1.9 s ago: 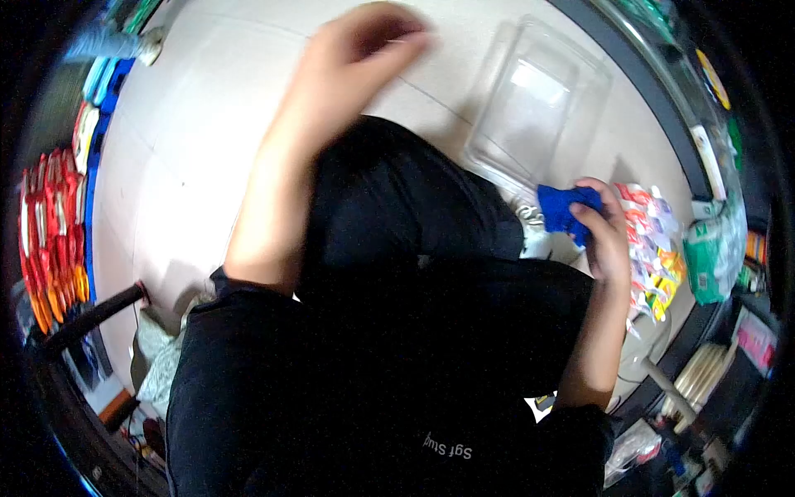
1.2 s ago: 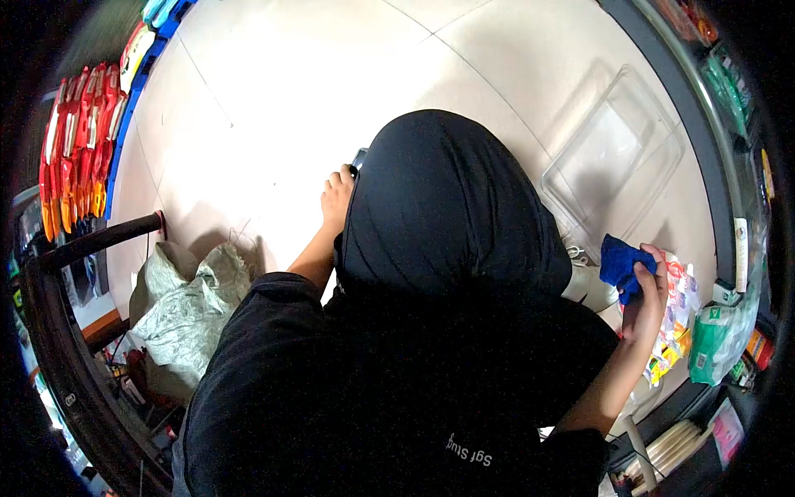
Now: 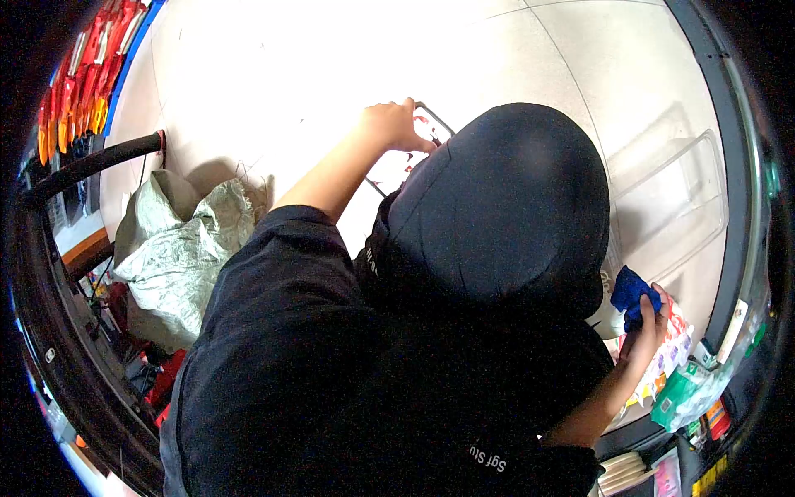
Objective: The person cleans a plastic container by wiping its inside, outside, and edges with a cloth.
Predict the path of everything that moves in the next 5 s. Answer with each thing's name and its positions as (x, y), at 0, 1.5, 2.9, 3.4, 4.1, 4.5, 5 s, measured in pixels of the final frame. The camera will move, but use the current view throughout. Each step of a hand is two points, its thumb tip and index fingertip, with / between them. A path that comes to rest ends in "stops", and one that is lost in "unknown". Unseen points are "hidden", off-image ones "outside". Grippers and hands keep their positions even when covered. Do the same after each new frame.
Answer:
clear plastic container: (658, 205) (658, 205) (736, 293) (742, 280) (729, 285) (719, 274) (725, 275)
blue cloth: (634, 297) (671, 355) (670, 374) (668, 361) (669, 365) (664, 345) (669, 348)
left hand: (434, 154)/(404, 110) (643, 127)/(627, 92) (729, 238)/(735, 235) (726, 215)/(738, 214) (697, 233)/(707, 234) (689, 266)/(697, 269) (692, 249)/(689, 242)
right hand: (647, 298)/(654, 284) (694, 366)/(694, 347) (681, 372)/(694, 359) (688, 360)/(694, 342) (688, 361)/(687, 344) (679, 331)/(676, 324) (684, 337)/(684, 332)

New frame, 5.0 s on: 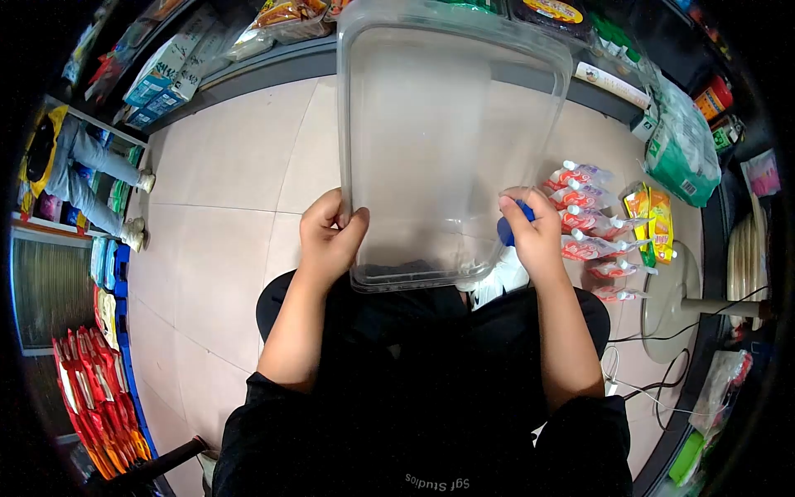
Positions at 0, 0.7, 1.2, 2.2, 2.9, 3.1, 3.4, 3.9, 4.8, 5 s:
clear plastic container: (441, 143) (430, 183) (437, 193) (466, 202) (462, 208) (469, 211) (472, 213) (461, 210) (467, 216) (469, 216)
blue cloth: (513, 224) (525, 235) (580, 193) (418, 248) (409, 210) (414, 257) (444, 128) (415, 212) (465, 117) (476, 120)
left hand: (361, 214)/(335, 228) (351, 207)/(344, 153) (364, 204)/(365, 166) (398, 247)/(386, 164) (393, 253)/(383, 162) (391, 251)/(391, 158) (394, 250)/(395, 155) (394, 249)/(391, 165) (407, 243)/(388, 165) (415, 249)/(392, 166)
right hand: (502, 203)/(504, 199) (515, 212)/(514, 212) (578, 211)/(600, 173) (423, 271)/(409, 242) (420, 228)/(401, 197) (429, 276)/(405, 252) (455, 149)/(450, 119) (418, 229)/(412, 207) (469, 148)/(457, 114) (486, 136)/(475, 110)

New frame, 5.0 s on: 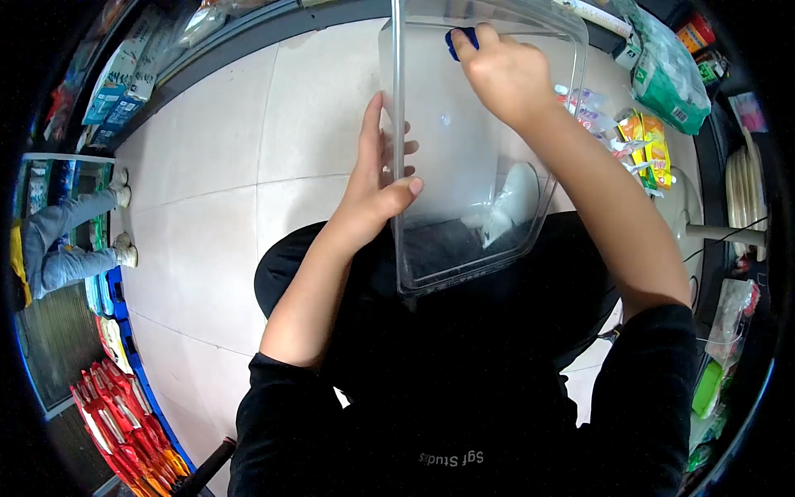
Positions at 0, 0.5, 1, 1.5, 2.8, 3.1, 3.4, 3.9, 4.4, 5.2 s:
clear plastic container: (475, 139) (479, 152) (497, 180) (497, 175) (494, 171) (496, 187) (490, 197) (487, 200) (489, 204) (463, 205)
blue cloth: (462, 43) (487, 124) (466, 254) (522, 99) (409, 233) (495, 129) (444, 137) (398, 258) (433, 182) (507, 177)
left hand: (421, 182)/(377, 101) (429, 190)/(385, 107) (438, 206)/(424, 130) (432, 187)/(417, 120) (416, 199)/(413, 133) (410, 201)/(420, 126) (415, 208)/(415, 128) (437, 202)/(414, 128) (410, 195)/(419, 125) (405, 189)/(398, 99)
right hand: (476, 59)/(459, 34) (503, 121)/(504, 121) (472, 255)/(482, 249) (528, 124)/(520, 103) (421, 253)/(405, 232) (508, 133)/(503, 97) (460, 157)/(451, 132) (399, 262)/(401, 257) (430, 185)/(442, 160) (510, 188)/(505, 155)

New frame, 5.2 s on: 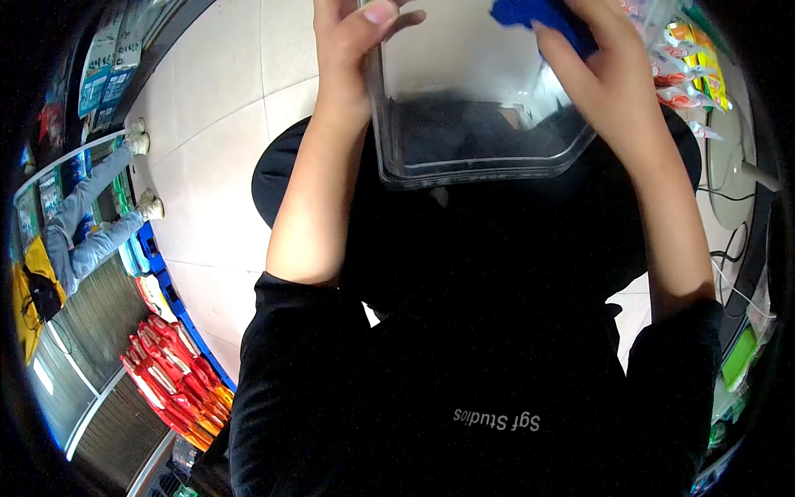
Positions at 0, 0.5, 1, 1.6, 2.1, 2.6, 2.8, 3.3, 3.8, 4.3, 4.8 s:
clear plastic container: (482, 43) (514, 54) (562, 63) (487, 36) outside (200, 36) (188, 38) (216, 20) outside outside outside
blue cloth: (540, 17) (531, 72) (455, 160) (421, 150) (300, 37) outside outside outside outside outside (339, 89)
left hand: (377, 8)/outside (439, 44)/outside (471, 137)/(410, 2) (408, 26)/outside (225, 13)/(225, 14) (146, 103)/(149, 94) (141, 112)/(136, 95) (149, 94)/(142, 71) (130, 100)/(150, 39) (160, 67)/(176, 23) (227, 34)/outside
right hand: (547, 32)/outside (534, 108)/(532, 96) (448, 140)/(455, 130) (408, 130)/(387, 126) outside/(263, 16) outside outside outside unknown

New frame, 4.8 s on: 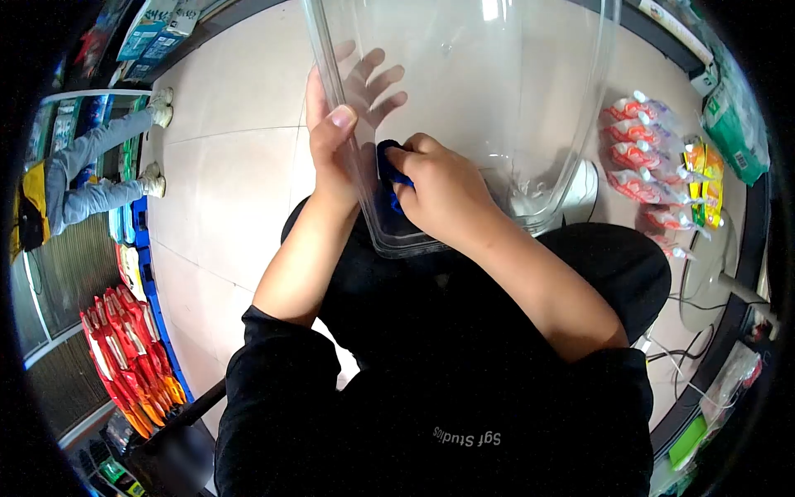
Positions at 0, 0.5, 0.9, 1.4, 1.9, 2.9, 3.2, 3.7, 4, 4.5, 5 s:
clear plastic container: (462, 89) (473, 99) (471, 90) (481, 83) (495, 125) (507, 165) (509, 160) (532, 168) (541, 158) (551, 163) (551, 167)
blue cloth: (394, 174) (423, 158) (402, 184) (403, 163) (468, 194) (528, 127) (523, 182) (536, 118) (494, 139) (526, 130) (513, 158)
left hand: (332, 107)/(351, 43) (329, 110)/(365, 29) (324, 117)/(358, 30) (329, 123)/(360, 25) (405, 96)/(401, 52) (462, 125)/(441, 72) (467, 130)/(442, 74) (472, 148)/(466, 78) (480, 152)/(474, 90) (488, 166)/(480, 92) (486, 182)/(486, 102)
right hand: (407, 182)/(394, 155) (425, 163)/(414, 134) (413, 190)/(399, 169) (416, 179)/(401, 148) (476, 205)/(478, 190) (549, 128)/(543, 106) (508, 192)/(498, 183) (545, 107)/(547, 80) (500, 150)/(498, 120) (530, 147)/(532, 109) (521, 171)/(515, 130)

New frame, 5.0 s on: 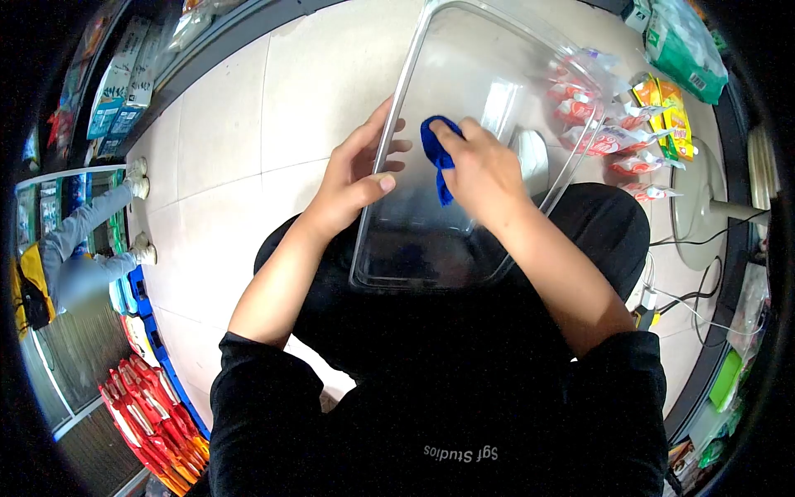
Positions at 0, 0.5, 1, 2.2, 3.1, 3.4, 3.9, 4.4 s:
clear plastic container: (467, 144) (470, 147) (473, 158) (470, 157) (468, 182) stops
blue cloth: (440, 149) (448, 133) (412, 153) (430, 149) (513, 150) (516, 152) (523, 142) (522, 152)
left hand: (396, 177)/(394, 105) (398, 188)/(399, 101) (395, 185)/(390, 104) (400, 156)/(390, 101) (427, 192)/(423, 116) (427, 195)/(421, 118) (430, 206)/(427, 122) (431, 203)/(428, 124)
right hand: (452, 158)/(434, 122) (461, 149)/(443, 118) (429, 167)/(412, 140) (448, 162)/(430, 135) (529, 144)/(535, 144) (533, 153)/(531, 133) (540, 140)/(537, 114) (534, 157)/(539, 129)

